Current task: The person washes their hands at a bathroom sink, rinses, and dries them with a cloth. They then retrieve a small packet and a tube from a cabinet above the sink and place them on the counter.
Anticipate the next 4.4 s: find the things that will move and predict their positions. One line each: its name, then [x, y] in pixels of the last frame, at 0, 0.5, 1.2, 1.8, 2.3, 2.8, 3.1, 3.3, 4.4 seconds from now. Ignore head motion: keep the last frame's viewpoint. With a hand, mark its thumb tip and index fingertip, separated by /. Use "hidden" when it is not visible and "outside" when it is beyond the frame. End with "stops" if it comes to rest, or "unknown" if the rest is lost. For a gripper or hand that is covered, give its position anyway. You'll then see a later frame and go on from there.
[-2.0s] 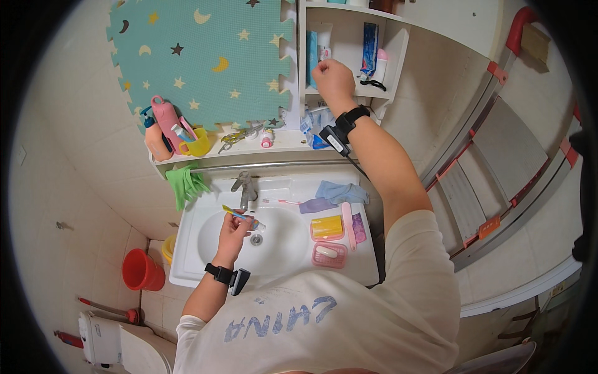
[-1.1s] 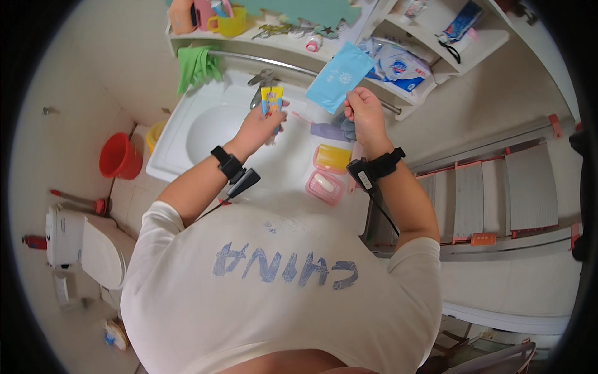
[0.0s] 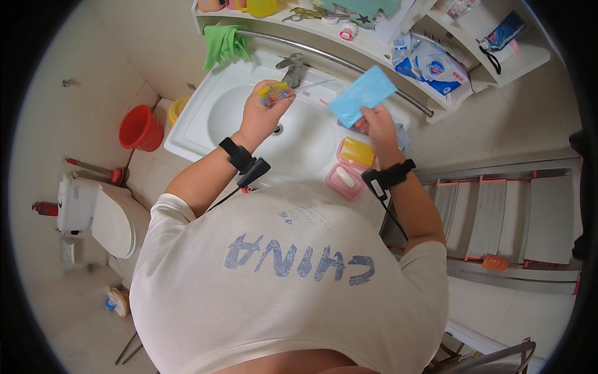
yellow and blue toothpaste tube: [274, 93] [306, 126] [278, 91] [288, 99] [286, 101] [302, 116] [304, 116] [319, 132] [387, 167]
light blue and white sachets: [362, 96] [322, 86] [327, 90] [330, 95] [376, 126] [400, 168] [387, 166] [389, 166] [393, 169]
left hand: [293, 98]/[289, 93] [296, 122]/[308, 112] [289, 96]/[290, 100] [302, 108]/[294, 107] [304, 109]/[299, 106] [321, 126]/[314, 123] [320, 131]/[317, 122] [326, 146]/[324, 135] [316, 146]/[319, 134]
right hand: [361, 106]/[357, 108] [324, 107]/[319, 105] [329, 105]/[322, 102] [327, 105]/[323, 104] [382, 135]/[382, 131] [404, 171]/[404, 172] [388, 172]/[393, 172] [384, 159]/[392, 152] [400, 156]/[402, 156]

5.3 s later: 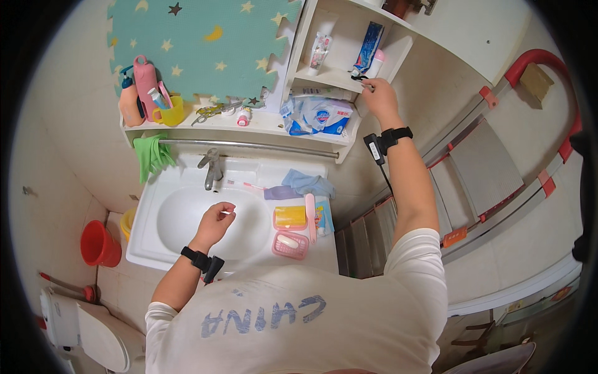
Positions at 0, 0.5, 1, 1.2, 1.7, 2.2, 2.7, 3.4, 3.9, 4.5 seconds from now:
black hair tie: [362, 79] [327, 104] [338, 91] [340, 103] stops
dark blue toothpaste tube: [369, 48] [369, 48] [369, 48] [369, 48] [369, 48] [369, 48] [368, 44] [392, 84] [352, 216] [318, 244]
pink and white roll-on bottle: [376, 64] [376, 64] [376, 64] [376, 64] [376, 64] [376, 64] [385, 79] [397, 103] [357, 229] [327, 249]
left hand: [233, 216]/[233, 209] [236, 217]/[237, 214] [231, 218]/[231, 216] [231, 217]/[231, 215] [238, 216]/[238, 214] [235, 215]/[236, 212] [230, 215]/[232, 210] [238, 213]/[240, 210] [252, 225]/[256, 222] unknown
right hand: [366, 88]/[364, 83] [338, 117]/[336, 110] [342, 111]/[341, 100] [350, 115]/[350, 113] [347, 111]/[347, 103] [356, 93]/[364, 81] [360, 55]/[382, 49] [379, 98]/[392, 89] [345, 227]/[354, 215] [320, 252]/[324, 237]

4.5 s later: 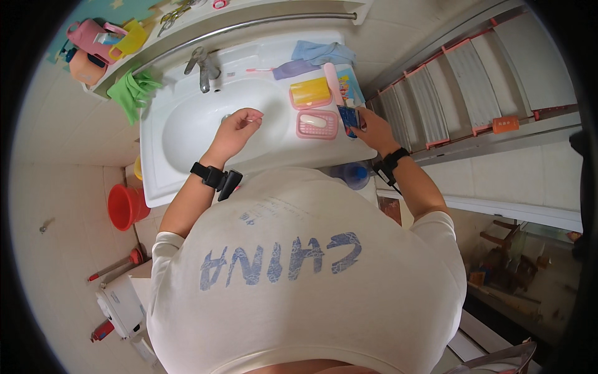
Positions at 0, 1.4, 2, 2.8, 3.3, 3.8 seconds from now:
dark blue toothpaste tube: [349, 120] [344, 77] [345, 84] stops
pink and white roll-on bottle: [361, 124] [349, 119] stops
right hand: [353, 128]/[355, 110] [343, 88]/[345, 74] outside outside outside outside

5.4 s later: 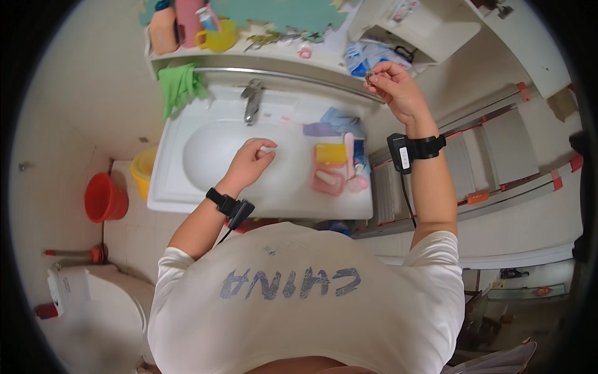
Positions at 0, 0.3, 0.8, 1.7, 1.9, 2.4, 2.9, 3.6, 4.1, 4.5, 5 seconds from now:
small dark hair clip: [368, 79] [281, 124] [179, 229] [126, 358] [122, 368] outside outside hidden hidden hidden hidden
left hand: [271, 155]/[273, 149] [229, 182]/[228, 174] [187, 282]/[182, 277] outside outside outside outside outside outside outside [118, 303]/[116, 295]
right hand: [374, 74]/[375, 70] [287, 119]/[286, 111] [183, 226]/[179, 223] [125, 359]/[123, 358] [121, 370]/[119, 369] outside outside outside [130, 357]/[128, 354] [135, 332]/[133, 327] [187, 270]/[187, 265]

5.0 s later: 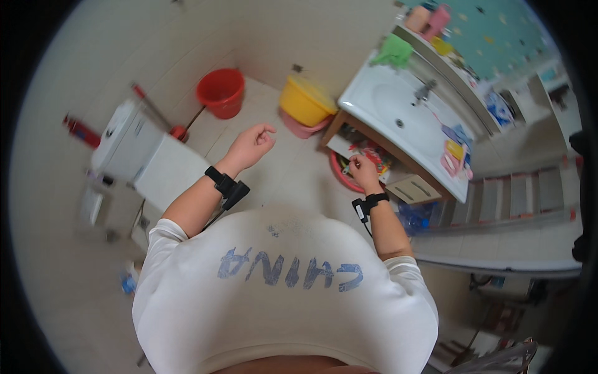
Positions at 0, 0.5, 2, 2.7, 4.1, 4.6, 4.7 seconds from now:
left hand: [271, 142]/[272, 134] [385, 107]/[385, 106] [436, 81]/[430, 83] [400, 108]/[397, 109] [413, 106]/[414, 101] [427, 99]/[427, 95] [427, 98]/[427, 94]
right hand: [352, 163]/[352, 160] [416, 157]/[416, 157] [425, 116]/[423, 117] [409, 106]/[406, 109] [470, 113]/[468, 111] [519, 89]/[520, 94] [519, 87]/[520, 91]

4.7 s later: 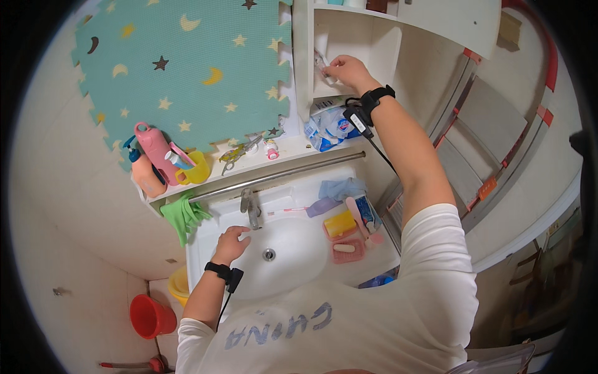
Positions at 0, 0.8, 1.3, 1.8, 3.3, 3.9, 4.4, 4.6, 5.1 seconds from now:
small patterned toothpaste tube: [323, 67] [334, 68] [289, 137] [285, 135] [277, 141] stops
large white tube: [321, 47] [345, 48] [291, 119] [286, 119] [288, 121] [286, 126] stops
left hand: [249, 239]/[247, 231] [248, 244]/[248, 238] [255, 245]/[256, 239] [238, 261]/[238, 255] [244, 262]/[244, 257] [243, 273]/[241, 273] [252, 282]/[249, 272] [265, 289]/[262, 277] [318, 302]/[312, 291]
right hand: [322, 71]/[330, 73] [331, 70]/[337, 70] [290, 148]/[297, 138] [285, 142]/[292, 134] [290, 145]/[299, 137] [314, 213]/[315, 207] [352, 269]/[351, 262] [359, 275]/[357, 267] [390, 279]/[384, 272]

